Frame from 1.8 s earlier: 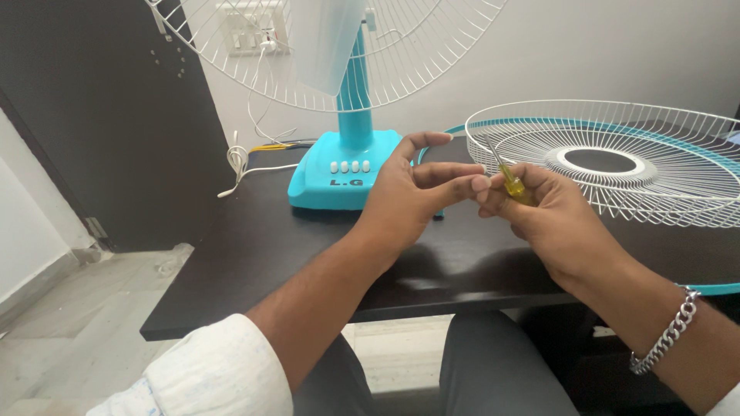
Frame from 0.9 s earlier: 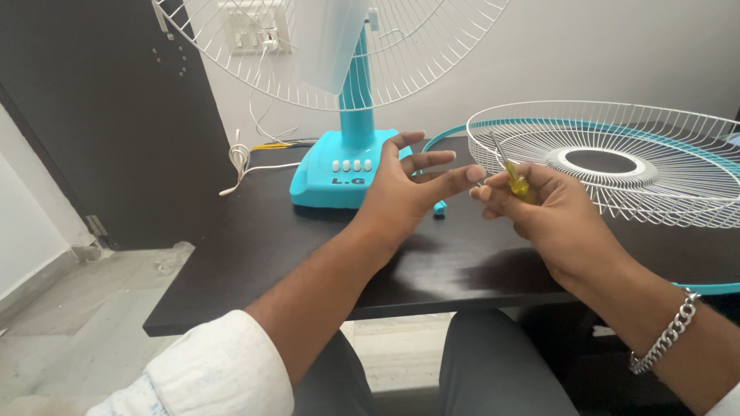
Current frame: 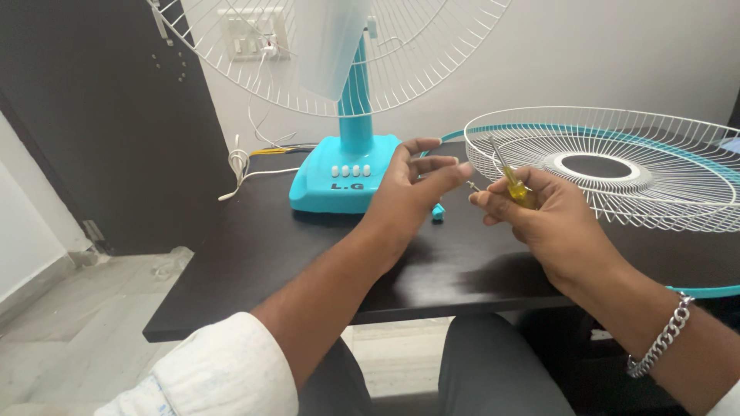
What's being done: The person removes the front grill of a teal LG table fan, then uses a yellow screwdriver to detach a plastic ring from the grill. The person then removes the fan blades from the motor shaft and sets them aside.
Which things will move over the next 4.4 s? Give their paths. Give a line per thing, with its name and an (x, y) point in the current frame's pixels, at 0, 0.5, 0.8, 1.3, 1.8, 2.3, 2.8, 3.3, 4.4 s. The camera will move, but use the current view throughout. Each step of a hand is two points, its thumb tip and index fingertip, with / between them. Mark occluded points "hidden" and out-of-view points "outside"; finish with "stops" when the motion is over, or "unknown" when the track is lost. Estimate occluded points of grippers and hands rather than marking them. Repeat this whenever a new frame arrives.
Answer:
yellow screwdriver: (513, 185) (514, 184) (527, 180) (667, 123) outside outside outside outside hidden
small metal screw: (473, 186) (474, 187) (485, 178) (578, 209) (660, 236) (733, 261) hidden hidden hidden
teal plastic ring: (590, 132) (590, 132) (590, 132) (590, 132) (688, 136) (704, 132) (739, 60) outside hidden
left hand: (463, 173)/(435, 145) (466, 177)/(429, 151) (462, 208)/(436, 150) (464, 197)/(454, 151) (423, 179)/(421, 168) (430, 171)/(426, 168) (439, 134)/(433, 127) (605, 120)/(580, 80) outside
right hand: (483, 202)/(488, 197) (486, 201)/(488, 197) (496, 190)/(498, 185) (627, 131)/(598, 157) outside outside/(736, 281) outside outside outside

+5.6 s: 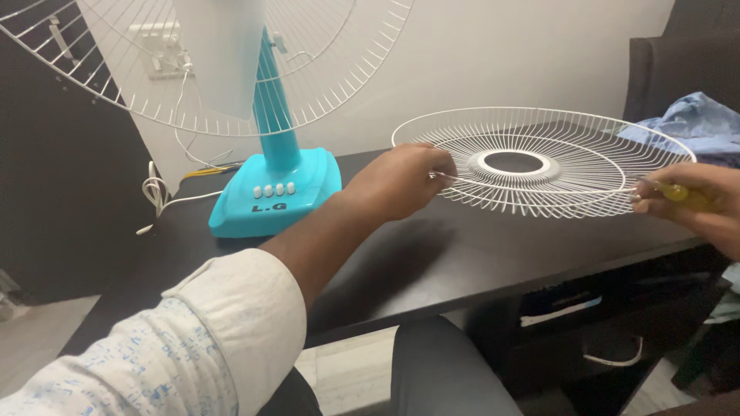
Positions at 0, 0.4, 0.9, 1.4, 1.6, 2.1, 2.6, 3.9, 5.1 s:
yellow screwdriver: (680, 194) (703, 180) (734, 170) (728, 116) (656, 106) (569, 122) (615, 108) (652, 140) (661, 150)
white wire front grill: (517, 163) (535, 154) (552, 146) (556, 142) (555, 146) (558, 146) (554, 145) (546, 135) (542, 134)
left hand: (447, 181)/(448, 177) (477, 173)/(484, 167) (501, 176)/(525, 153) (507, 191)/(530, 155) (494, 190)/(515, 153) (438, 219)/(455, 189) (439, 214)/(458, 184) (448, 216)/(465, 186) (442, 223)/(462, 198)
right hand: (640, 207)/(633, 197) (673, 196)/(662, 186) (698, 181)/(691, 170) (676, 137)/(667, 128) (629, 125)/(627, 120) (560, 139)/(563, 136) (581, 138)/(583, 138) (610, 171)/(603, 160) (608, 179)/(602, 157)

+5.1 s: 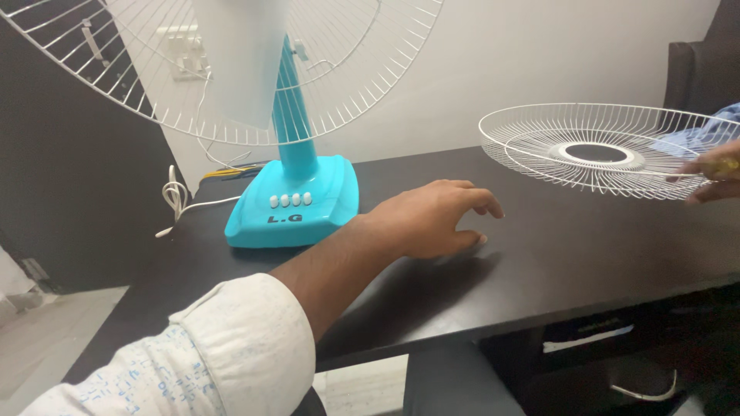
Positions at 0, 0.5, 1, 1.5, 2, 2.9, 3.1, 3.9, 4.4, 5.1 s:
yellow screwdriver: (721, 168) (628, 122) (428, 165) (426, 135) (479, 45) outside outside (475, 253) (528, 271) (583, 269)
white wire front grill: (598, 153) (607, 173) stops
teal LG table fan: (295, 133) (295, 133) (295, 133) (295, 133) (291, 140) (258, 112) (234, 102) (227, 175) (236, 199) (271, 195)
translucent white fan blades: (243, 52) (243, 52) (243, 52) (243, 52) (243, 52) (214, 28) outside (359, 86) (360, 129) (408, 131)
black blade knob: hidden hidden hidden hidden hidden hidden hidden (361, 74) (360, 117) (406, 119)
left hand: (473, 242)/(495, 215) (407, 210)/(420, 183) (279, 215)/(282, 196) (279, 208)/(243, 185) (318, 176)/(276, 143) (288, 143)/(285, 121) (259, 144)/(258, 125) (205, 204)/(207, 177) (203, 225)/(211, 196) (243, 213)/(252, 178)
right hand: (657, 197)/(650, 172) (598, 135)/(600, 140) (428, 181)/(433, 183) (411, 144)/(420, 153) (472, 1)/outside outside outside (483, 228)/(461, 197) (513, 226)/(492, 236) (550, 233)/(550, 255)

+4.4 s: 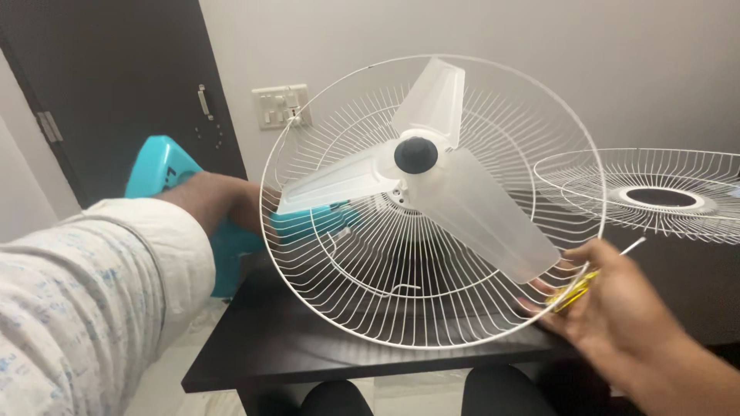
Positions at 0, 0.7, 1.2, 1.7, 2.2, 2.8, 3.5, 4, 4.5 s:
yellow screwdriver: (580, 287) (637, 291) (698, 241) (710, 244) (662, 137) (703, 132) outside (667, 252) (698, 263)
teal LG table fan: (318, 218) (348, 216) (364, 213) (361, 221) (373, 221) stops
translucent white fan blades: (419, 164) (460, 166) (490, 163) (494, 168) (500, 160) (501, 159) (510, 162) stops
black blade knob: (415, 155) (456, 156) (488, 151) (492, 157) (498, 150) (491, 143) stops
left hand: (280, 244)/(285, 221) (314, 234)/(320, 206) (318, 237)/(327, 203) (306, 145)/(307, 120) (375, 163)/(353, 127) (481, 142)/(483, 120) (506, 163)/(503, 131) (506, 156)/(498, 133) (503, 160)/(514, 126)
right hand: (563, 248)/(542, 259) (601, 258)/(603, 281) (658, 228)/(645, 245) (669, 235)/(679, 251) (650, 141)/(645, 136) (556, 125)/(547, 140) outside (662, 260)/(662, 241) outside

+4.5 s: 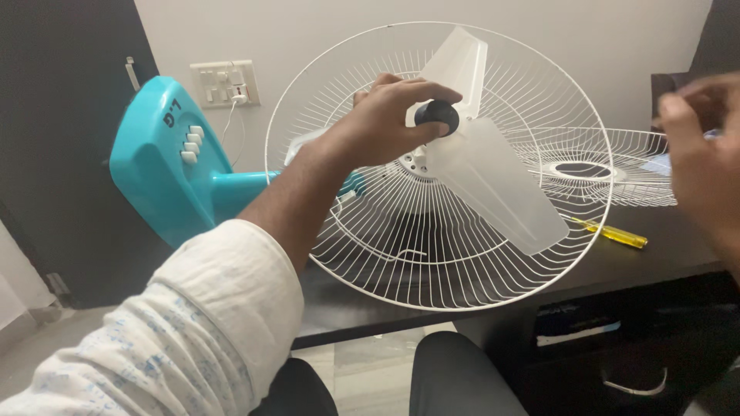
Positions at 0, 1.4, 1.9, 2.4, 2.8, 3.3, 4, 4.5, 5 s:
left hand: (445, 135)/(456, 101) (466, 131)/(452, 96) (457, 126)/(446, 114) (446, 128)/(455, 104) (447, 133)/(459, 108) (448, 134)/(460, 105) (451, 137)/(451, 108) (447, 134)/(456, 92) (420, 108)/(413, 78)
right hand: (669, 106)/(673, 110) (477, 133)/(481, 150) (473, 122)/(483, 134) (488, 171)/(480, 72) (536, 85)/(541, 22) (487, 213)/(469, 126) (467, 228)/(482, 208) (493, 166)/(528, 138) (452, 129)/(455, 81)

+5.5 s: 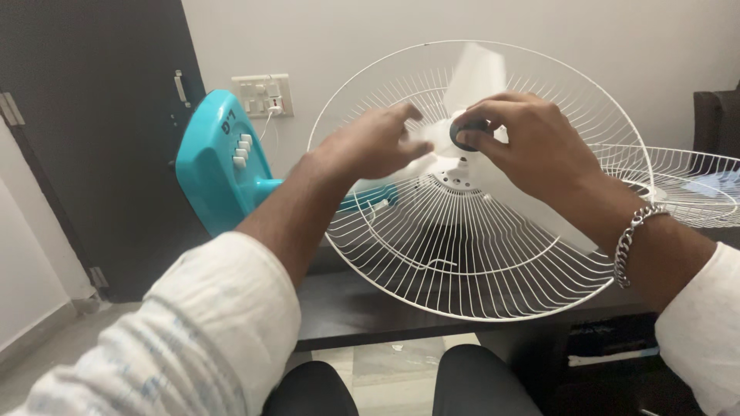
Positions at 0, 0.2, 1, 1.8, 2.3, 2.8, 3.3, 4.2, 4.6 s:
left hand: (431, 148)/(416, 112) (433, 180)/(409, 148) (434, 110)/(419, 95) (467, 171)/(409, 148) (569, 224)/(513, 217) (431, 76)/(435, 62) (439, 107)/(435, 105) (436, 128)/(415, 90) (422, 166)/(386, 171)

